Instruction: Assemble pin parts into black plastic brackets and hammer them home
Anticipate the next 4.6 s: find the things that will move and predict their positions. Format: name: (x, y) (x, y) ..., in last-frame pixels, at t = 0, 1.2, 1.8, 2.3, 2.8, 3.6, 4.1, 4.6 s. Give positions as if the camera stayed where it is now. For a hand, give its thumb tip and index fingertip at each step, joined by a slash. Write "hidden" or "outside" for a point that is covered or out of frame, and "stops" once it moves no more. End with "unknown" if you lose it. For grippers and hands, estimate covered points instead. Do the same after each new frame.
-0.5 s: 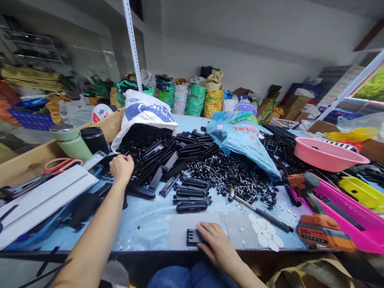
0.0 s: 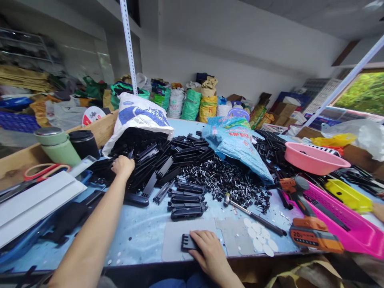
black plastic slotted bracket: (192, 243) (202, 238) (198, 227) (196, 239) (193, 236) (184, 235) (182, 238) (184, 236)
short black plastic ball-end arm: hidden (192, 223) (195, 221) hidden hidden (211, 249) (205, 241) (206, 241)
long black plastic arm: hidden hidden hidden hidden hidden (227, 255) (219, 251) (221, 252)
left hand: (133, 160)/(124, 159) (190, 226)/(193, 215) (191, 227)/(193, 212) (188, 242)/(201, 228) (185, 236)/(197, 229) (205, 235)/(206, 225) (211, 264)/(206, 232) (211, 265)/(208, 232)
right hand: (191, 251)/(188, 233) (199, 222)/(193, 207) (195, 232)/(191, 209) (220, 166)/(220, 165) unknown

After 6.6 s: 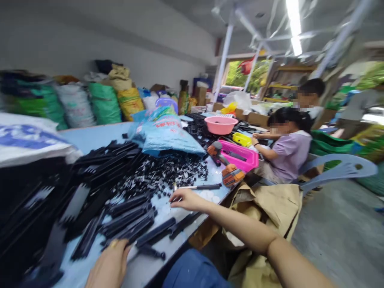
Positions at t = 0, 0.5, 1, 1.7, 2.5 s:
black plastic slotted bracket: (156, 233) (156, 233) (160, 233) (161, 237) (162, 240)
small metal pin: (170, 201) (173, 221) (172, 222) hidden hidden
small metal pin: (144, 226) (131, 252) hidden hidden hidden
left hand: (126, 248)/(130, 250) (125, 251)/(129, 253) (136, 242)/(140, 243) (152, 247)/(152, 234) (177, 239)/(169, 230)
right hand: (170, 208)/(168, 205) (175, 219)/(173, 220) (173, 218)/(172, 220) (175, 230)/(170, 227) (183, 235)/(171, 227)

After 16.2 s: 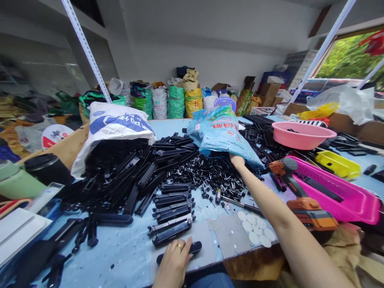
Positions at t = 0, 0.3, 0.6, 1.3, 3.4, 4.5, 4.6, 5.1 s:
black plastic slotted bracket: (179, 254) (179, 257) (181, 271) (185, 262) (202, 245) (202, 245) (202, 245) (198, 245)
long black plastic arm: hidden (234, 185) (231, 277) (226, 263) (232, 254) stops
left hand: (187, 252)/(193, 239) (193, 246)/(190, 226) (203, 244)/(202, 237) (198, 249)/(201, 240) (177, 225)/(178, 223) (180, 235)/(183, 238) stops

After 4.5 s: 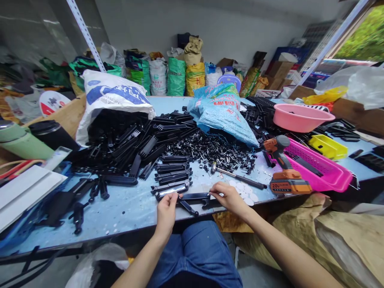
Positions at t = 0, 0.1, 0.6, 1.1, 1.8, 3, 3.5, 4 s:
black plastic slotted bracket: (194, 198) (194, 198) (193, 197) (189, 198) (182, 208) (181, 202) (176, 226) (192, 262)
short black plastic ball-end arm: (189, 209) (189, 209) (189, 209) (189, 209) (201, 202) (192, 206) (188, 221) hidden
long black plastic arm: (217, 204) (217, 204) (217, 204) (217, 204) (217, 204) (210, 202) (204, 218) hidden
left hand: (178, 192)/(180, 195) (177, 192)/(178, 197) (176, 192)/(178, 195) (178, 191)/(180, 195) (179, 218)/(181, 223) (191, 209)/(191, 197) (180, 218)/(173, 223) unknown
right hand: (211, 193)/(211, 196) (211, 192)/(211, 196) (208, 193)/(207, 195) (190, 194)/(187, 195) (171, 219)/(167, 206) (201, 211)/(207, 197) (199, 235)/(209, 219) (197, 236)/(184, 205)

